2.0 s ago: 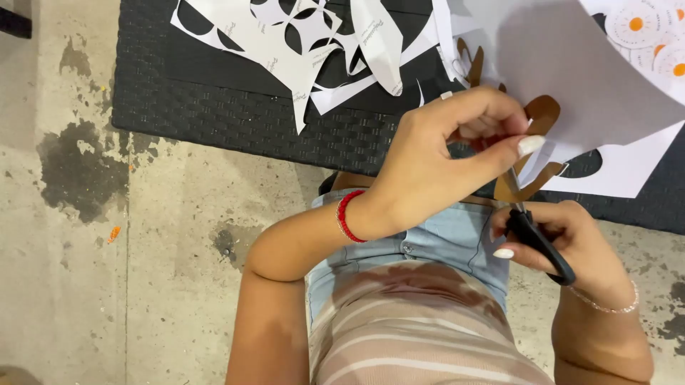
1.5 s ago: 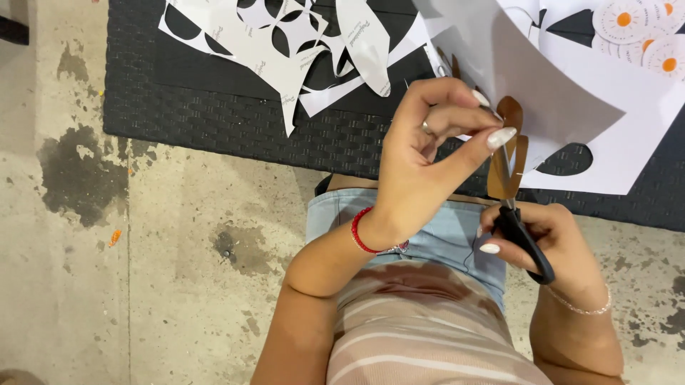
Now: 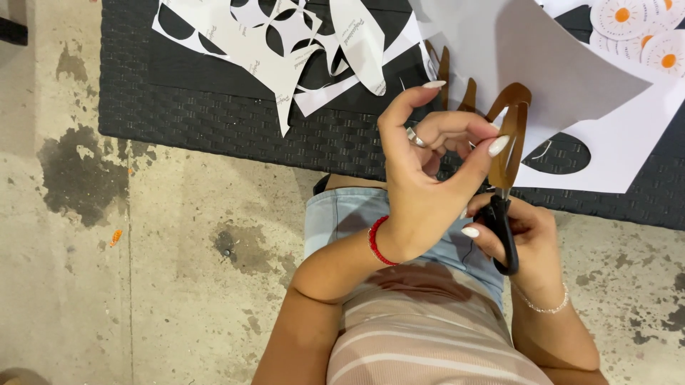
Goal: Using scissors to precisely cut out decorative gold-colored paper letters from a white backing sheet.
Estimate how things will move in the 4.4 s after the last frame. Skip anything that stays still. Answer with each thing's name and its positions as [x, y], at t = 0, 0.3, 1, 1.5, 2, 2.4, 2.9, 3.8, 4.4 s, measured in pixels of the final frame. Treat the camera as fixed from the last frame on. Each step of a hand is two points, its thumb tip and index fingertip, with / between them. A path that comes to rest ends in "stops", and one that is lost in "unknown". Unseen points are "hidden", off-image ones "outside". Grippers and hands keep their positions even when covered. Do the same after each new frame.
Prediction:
black-handled scissors: [499, 200] [500, 199] [504, 201] [511, 202] [516, 206] [516, 210] [535, 225] [588, 283] [590, 285]
white sheet with gold letters: [519, 73] [520, 71] [518, 75] [523, 76] [529, 77] [532, 77] [608, 146] [523, 295] [515, 286]
left hand: [490, 144]/[438, 96] [491, 143]/[442, 95] [499, 152]/[451, 95] [501, 153]/[458, 94] [511, 157]/[468, 95] [514, 162]/[474, 99] [566, 130]/[582, 69] [632, 248]/[656, 245] [622, 244]/[629, 238]
right hand: [465, 228]/[471, 219] [465, 227]/[472, 220] [466, 225]/[475, 212] [472, 226]/[482, 208] [480, 223]/[489, 211] [478, 219]/[496, 225] [488, 248]/[498, 234] [515, 312]/[529, 296] [523, 313]/[548, 318]

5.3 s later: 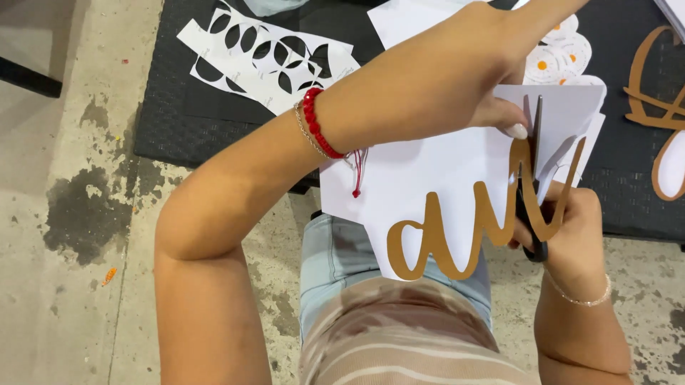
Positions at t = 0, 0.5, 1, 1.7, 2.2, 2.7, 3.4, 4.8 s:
black-handled scissors: [529, 184] [543, 111] [569, 138] outside outside outside outside outside
white sheet with gold letters: [455, 166] [460, 95] [395, 26] [388, 7] outside outside outside outside
left hand: [514, 118]/outside [522, 60]/outside outside outside outside outside outside outside
right hand: [505, 212]/[515, 231] [520, 140]/[524, 156] [575, 165]/[544, 127] [637, 19]/outside outside outside outside outside

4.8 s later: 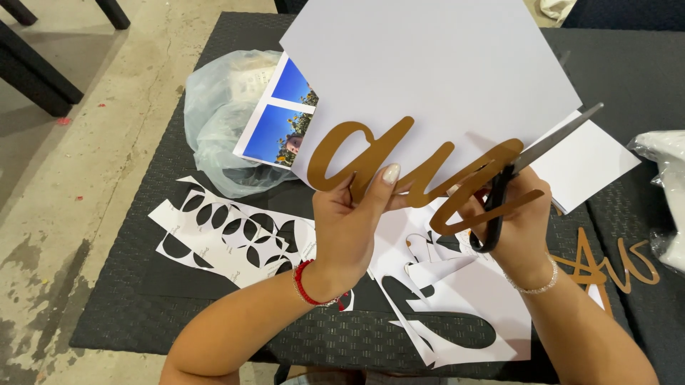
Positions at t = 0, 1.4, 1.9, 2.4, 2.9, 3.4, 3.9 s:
black-handled scissors: [505, 174] [504, 170] [494, 169] [477, 174] [456, 186] [436, 200] [421, 213]
white sheet with gold letters: [428, 91] [426, 93] [421, 80] [420, 83] [413, 97] [400, 116] [370, 141]
left hand: [393, 174]/[394, 157] [395, 176]/[393, 147] [378, 157]/[383, 152] [348, 137]/[349, 138] [329, 119]/[315, 106] [323, 111]/[301, 90] [319, 122]/[267, 149]
right hand: [459, 187]/[470, 184] [464, 191]/[471, 181] [457, 184]/[470, 190] [438, 192]/[449, 189] [422, 206]/[438, 203] [412, 228]/[426, 222] [402, 246]/[418, 239]

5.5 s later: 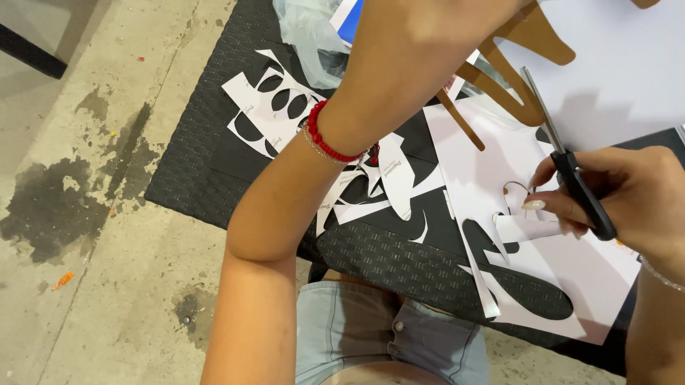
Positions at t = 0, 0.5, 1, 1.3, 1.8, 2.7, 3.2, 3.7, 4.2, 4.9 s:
black-handled scissors: [564, 160] [582, 191] [608, 199] [596, 196] [594, 168] [591, 166] [594, 168] [598, 171] [604, 186] [594, 175]
white sheet with gold letters: hidden [606, 53] [618, 67] [643, 81] [664, 63] [658, 65] [651, 68] [638, 42] [670, 64] [676, 69]
right hand: [530, 204]/[540, 193] [578, 231]/[562, 227] [621, 245]/[586, 244] [580, 246]/[569, 235] [570, 215]/[563, 196] [561, 210]/[569, 196] [564, 213]/[576, 199] [579, 230]/[575, 208] [594, 247]/[584, 215] [574, 224]/[581, 202]

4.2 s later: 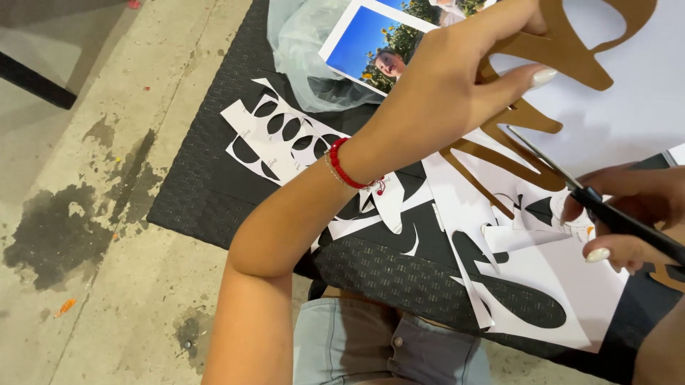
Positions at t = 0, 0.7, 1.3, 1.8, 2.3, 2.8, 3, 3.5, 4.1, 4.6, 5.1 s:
black-handled scissors: [585, 196] [574, 186] [575, 183] [576, 183] [568, 184] [563, 179] [562, 178] [566, 181] [555, 182] [555, 183] [554, 190]
white sheet with gold letters: [615, 86] [620, 90] [613, 92] [608, 92] [606, 95] [605, 94] [606, 95] [604, 93] [602, 96] [605, 95] [602, 106]
left hand: [542, 74]/[550, 41] [548, 78]/[552, 47] [546, 73]/[564, 38] [545, 72]/[553, 40] [550, 77]/[562, 52] [550, 73]/[571, 61] [547, 71]/[561, 54] [530, 80]/[537, 73] [534, 86]/[519, 85] [530, 76]/[526, 76] [536, 95]/[536, 82]
right hand: [581, 255]/[570, 224] [560, 234]/[564, 212] [556, 227]/[566, 210] [558, 237]/[566, 216] [554, 239]/[553, 208] [545, 226]/[556, 206] [548, 224]/[556, 208] [552, 234]/[560, 216] [543, 234]/[545, 209] [536, 227]/[536, 200] [537, 236]/[539, 212]

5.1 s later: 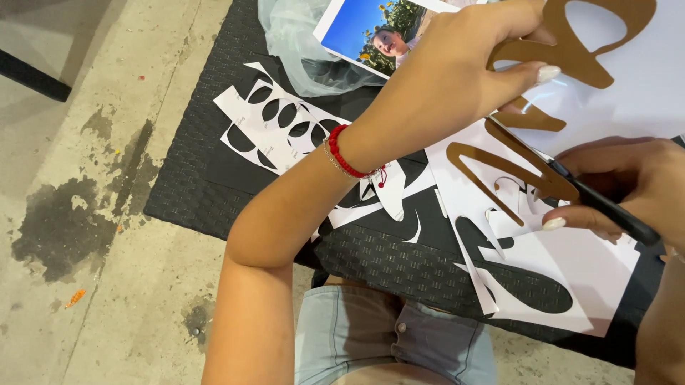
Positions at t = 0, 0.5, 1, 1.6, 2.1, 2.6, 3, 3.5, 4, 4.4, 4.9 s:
black-handled scissors: [562, 173] [565, 169] [573, 164] [616, 132] [625, 140] [614, 160] [634, 166] [676, 155] [634, 159] [633, 159] [629, 153]
white sheet with gold letters: [619, 80] [620, 75] [626, 55] outside outside outside outside outside outside outside outside
left hand: [545, 70]/[546, 55] [548, 63]/[535, 59] [549, 38]/[565, 20] [557, 2]/outside [569, 50]/[551, 8] [540, 9]/outside outside [554, 44]/outside [578, 108]/[565, 47] [578, 103]/[571, 42] [585, 92]/[576, 46]
right hand: [543, 221]/[546, 196] [539, 213]/[559, 201] [546, 210]/[563, 194] [585, 194]/[571, 155] [569, 195]/[578, 173] [575, 214]/[584, 205] [606, 224]/[603, 199] [628, 212]/[614, 155] [598, 200]/[577, 181] [599, 172]/[580, 188] [597, 206]/[581, 179]

